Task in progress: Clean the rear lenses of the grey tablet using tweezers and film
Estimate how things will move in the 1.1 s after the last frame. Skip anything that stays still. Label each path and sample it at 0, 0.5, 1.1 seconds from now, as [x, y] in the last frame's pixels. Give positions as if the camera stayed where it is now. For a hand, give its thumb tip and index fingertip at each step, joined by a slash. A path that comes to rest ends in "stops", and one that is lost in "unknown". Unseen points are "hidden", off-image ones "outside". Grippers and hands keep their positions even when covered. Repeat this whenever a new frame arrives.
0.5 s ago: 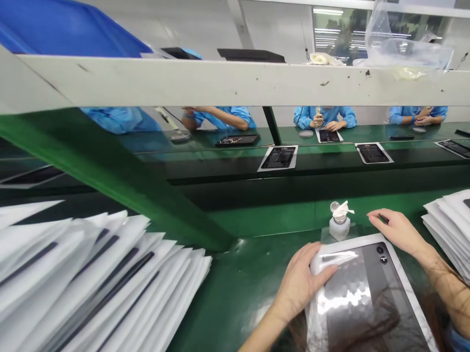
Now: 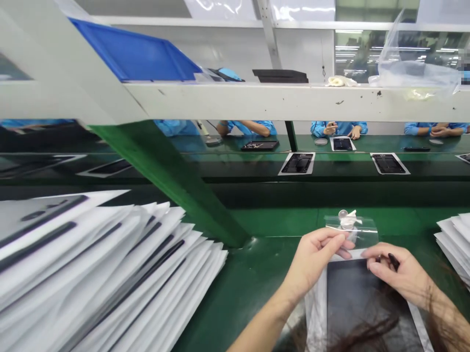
clear plastic film: [351, 231] [371, 236] [365, 247]
black tweezers: [393, 261] [415, 253] [414, 268]
left hand: [348, 234]/[349, 239] [365, 261]/[365, 265] [346, 250]/[354, 240]
right hand: [368, 265]/[362, 261] [397, 228]/[387, 233] [384, 255]/[377, 270]

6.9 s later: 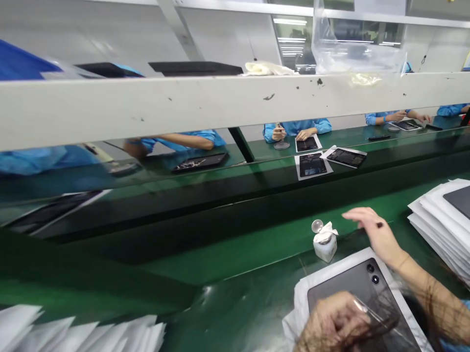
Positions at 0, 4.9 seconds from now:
black tweezers: [379, 225] [416, 261]
right hand: [361, 218]/[341, 228] [398, 267]/[406, 266]

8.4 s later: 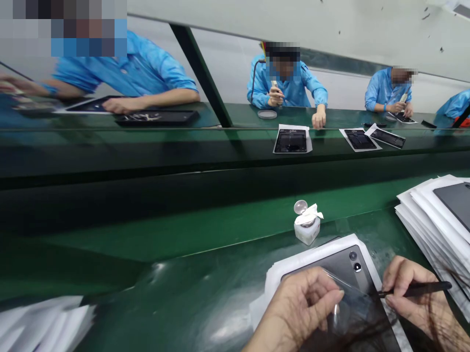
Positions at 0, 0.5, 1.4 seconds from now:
black tweezers: [415, 289] [398, 262] [393, 265]
right hand: [388, 300]/[397, 303] [382, 266]/[392, 270] [374, 264]/[384, 268]

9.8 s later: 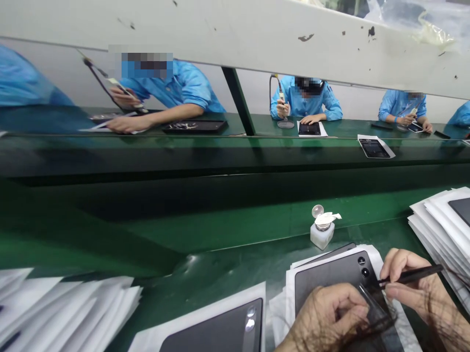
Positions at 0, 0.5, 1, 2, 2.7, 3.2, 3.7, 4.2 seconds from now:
black tweezers: [410, 276] [414, 284] [418, 291] [394, 252] [395, 252] [400, 250] [405, 259] [411, 269]
left hand: [367, 313]/[362, 323] [368, 309]/[363, 324] [369, 312]/[362, 324] [376, 335]/[376, 329] [367, 322]/[364, 342] [366, 317]/[364, 341] [369, 313]/[366, 330] [369, 318]/[365, 338]

